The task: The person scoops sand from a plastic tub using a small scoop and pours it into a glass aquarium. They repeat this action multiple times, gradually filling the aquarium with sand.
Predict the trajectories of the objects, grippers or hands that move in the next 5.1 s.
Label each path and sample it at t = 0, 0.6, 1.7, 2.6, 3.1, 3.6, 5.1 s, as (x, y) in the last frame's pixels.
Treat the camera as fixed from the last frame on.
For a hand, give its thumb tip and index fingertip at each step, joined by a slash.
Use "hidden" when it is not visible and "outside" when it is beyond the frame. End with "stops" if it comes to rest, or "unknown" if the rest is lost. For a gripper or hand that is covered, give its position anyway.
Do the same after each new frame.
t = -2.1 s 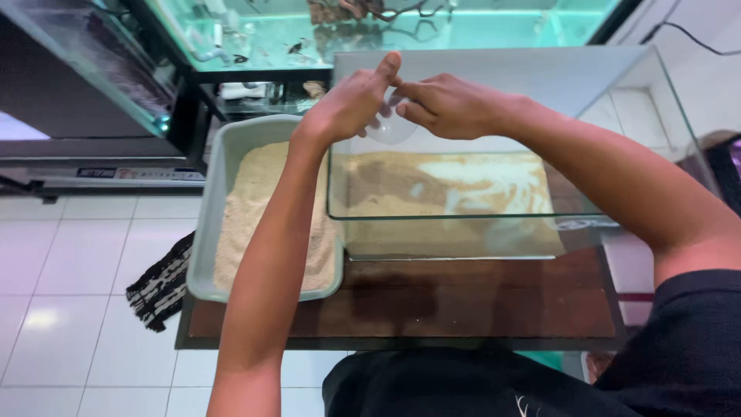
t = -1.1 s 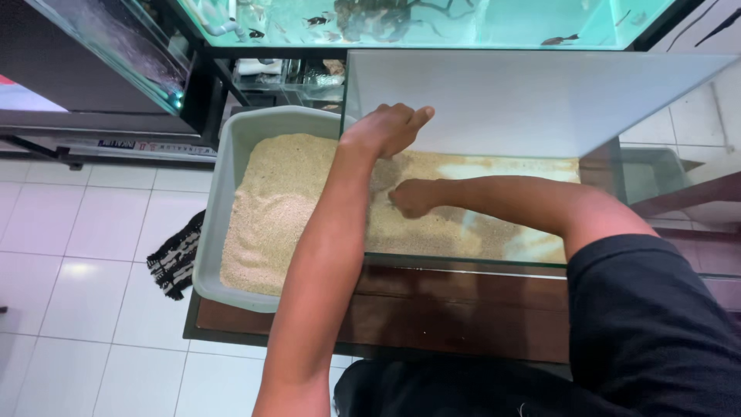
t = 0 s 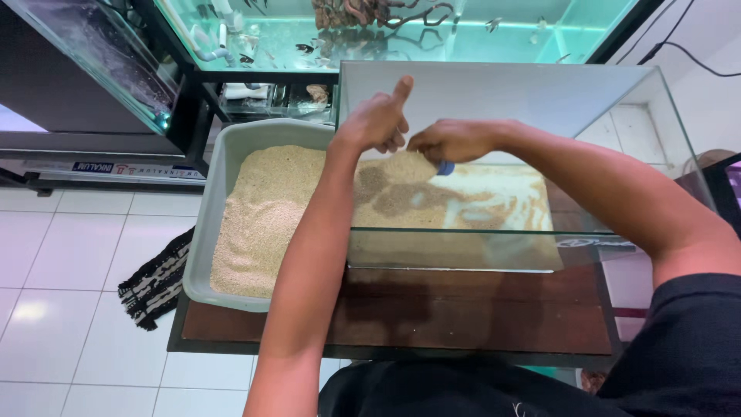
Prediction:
clear plastic scoop with blue cap: (415, 167) (301, 138) (294, 193) (314, 188) (320, 183) hidden (335, 143)
left hand: (409, 77)/(407, 134) (233, 92)/(288, 113) (317, 220)/(297, 199) (314, 247)/(283, 229) (323, 220)/(297, 224) (316, 202)/(306, 196) (315, 124)/(323, 144)
right hand: (429, 154)/(417, 163) (306, 117)/(303, 126) (297, 203)/(293, 181) (314, 191)/(312, 177) (318, 173)/(321, 171) (318, 166)/(325, 172) (328, 116)/(348, 125)

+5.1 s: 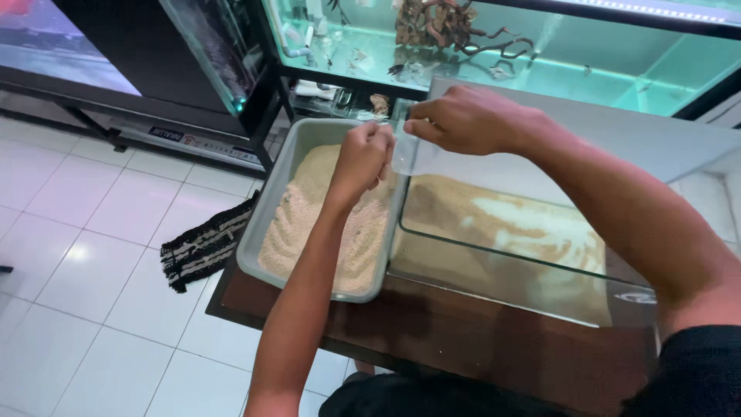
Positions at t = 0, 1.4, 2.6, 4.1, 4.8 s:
clear plastic scoop with blue cap: (408, 151) hidden (469, 200) (349, 183) (475, 165)
left hand: (390, 130)/(393, 150) (472, 171)/(474, 166) (483, 132)/(483, 147) (326, 174)/(324, 178) (459, 112)/(463, 123)
right hand: (409, 124)/(423, 136) (422, 219)/(423, 209) (482, 191)/(478, 195) (342, 190)/(336, 166) (487, 136)/(507, 154)

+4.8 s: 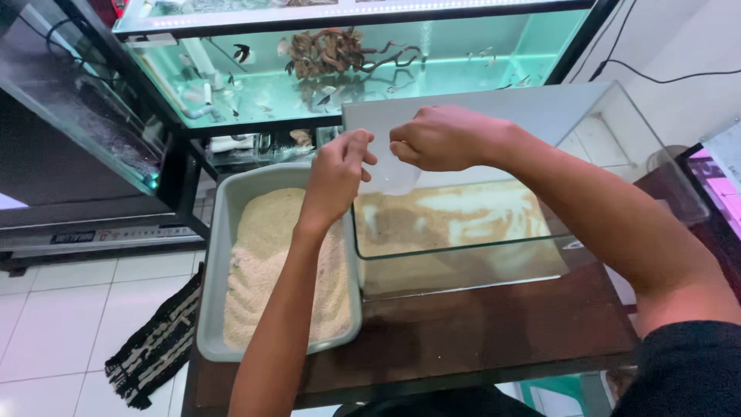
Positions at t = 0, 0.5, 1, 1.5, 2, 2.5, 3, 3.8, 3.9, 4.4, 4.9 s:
clear plastic scoop with blue cap: (395, 174) (411, 190) (403, 208) (396, 226) (389, 243) (403, 183) (306, 180) (285, 261) (290, 258) (283, 217) (421, 169)
left hand: (364, 132)/(373, 139) (407, 190)/(407, 182) (396, 179)/(401, 167) (398, 184)/(396, 176) (400, 174)/(393, 169) (395, 137)/(397, 140) (240, 148)/(271, 139) (267, 254)/(263, 228) (271, 253)/(271, 233) (258, 209)/(270, 188) (408, 145)/(419, 123)
right hand: (395, 146)/(419, 155) (424, 184)/(420, 177) (385, 231)/(389, 227) (379, 245)/(375, 247) (389, 232)/(382, 233) (404, 173)/(405, 181) (316, 163)/(320, 172) (266, 245)/(271, 239) (270, 247)/(271, 237) (288, 200)/(295, 195) (409, 140)/(395, 137)

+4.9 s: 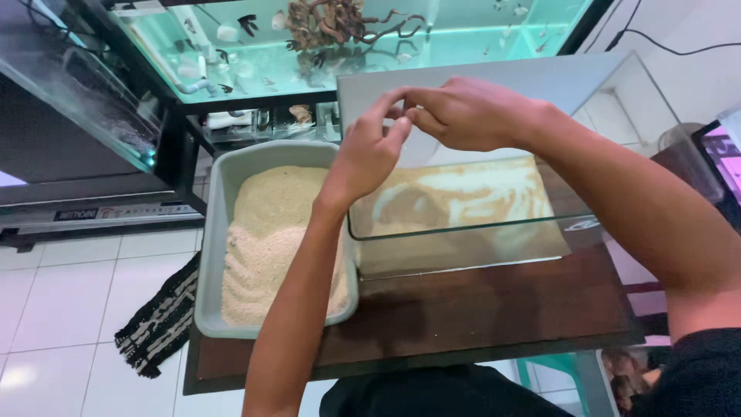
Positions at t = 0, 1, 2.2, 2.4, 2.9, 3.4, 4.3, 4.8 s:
clear plastic scoop with blue cap: (419, 145) (370, 237) (391, 145) (348, 126) (288, 180) (287, 203) (304, 196) (294, 196)
left hand: (406, 119)/(418, 95) (400, 149)/(402, 144) (354, 87)/(370, 86) (279, 101)/(298, 88) (229, 177)/(247, 167) (282, 207)/(274, 202) (291, 219)/(269, 205) (309, 230)/(305, 213)
right hand: (407, 113)/(392, 110) (374, 242)/(365, 234) (398, 129)/(391, 136) (364, 103)/(351, 112) (304, 164)/(307, 159) (296, 206)/(278, 178) (297, 206)/(303, 185) (289, 202)/(289, 185)

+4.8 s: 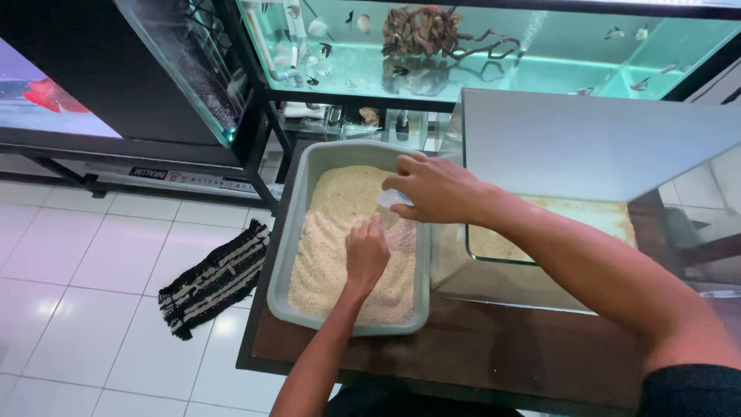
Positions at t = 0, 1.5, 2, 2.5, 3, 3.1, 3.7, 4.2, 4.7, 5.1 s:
clear plastic scoop with blue cap: (393, 200) hidden hidden hidden hidden hidden (482, 229) (501, 153) (373, 184) (357, 200)
left hand: (381, 234)/(379, 217) (501, 171)/(499, 153) (495, 179)/(497, 157) (499, 177)/(499, 155) (500, 175)/(500, 152) (498, 175)/(498, 152) (518, 147)/(503, 141) (472, 109)/(483, 105) (337, 157)/(348, 159) (323, 188)/(323, 186)
right hand: (388, 206)/(387, 188) (494, 209)/(481, 197) (452, 210)/(445, 195) (435, 215)/(435, 208) (438, 255)/(425, 249) (446, 248)/(435, 243) (482, 194)/(477, 216) (519, 143)/(503, 131) (381, 174)/(373, 163) (367, 208)/(344, 181)

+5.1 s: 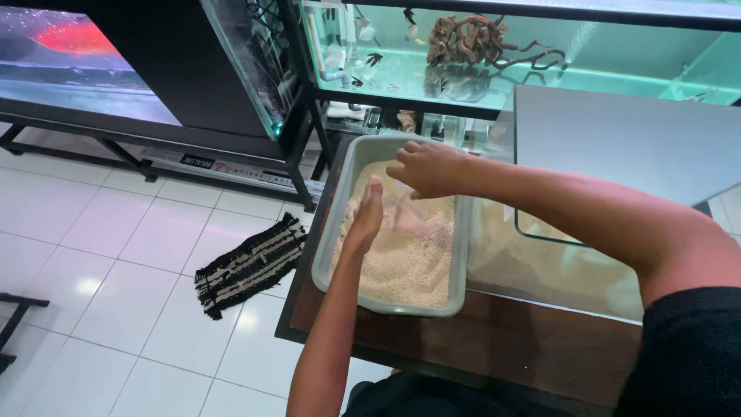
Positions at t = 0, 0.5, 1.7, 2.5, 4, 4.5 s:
clear plastic scoop with blue cap: (405, 191) (422, 172) (557, 207) (510, 264) (547, 160) (440, 163)
left hand: (379, 174)/(374, 176) (386, 147)/(398, 143) (570, 201)/(555, 170) (557, 199)/(541, 171) (523, 113)/(547, 125) (389, 139)/(401, 140)
right hand: (414, 200)/(394, 172) (428, 164)/(423, 153) (570, 208)/(545, 182) (524, 268)/(502, 255) (567, 140)/(532, 149) (449, 148)/(432, 150)

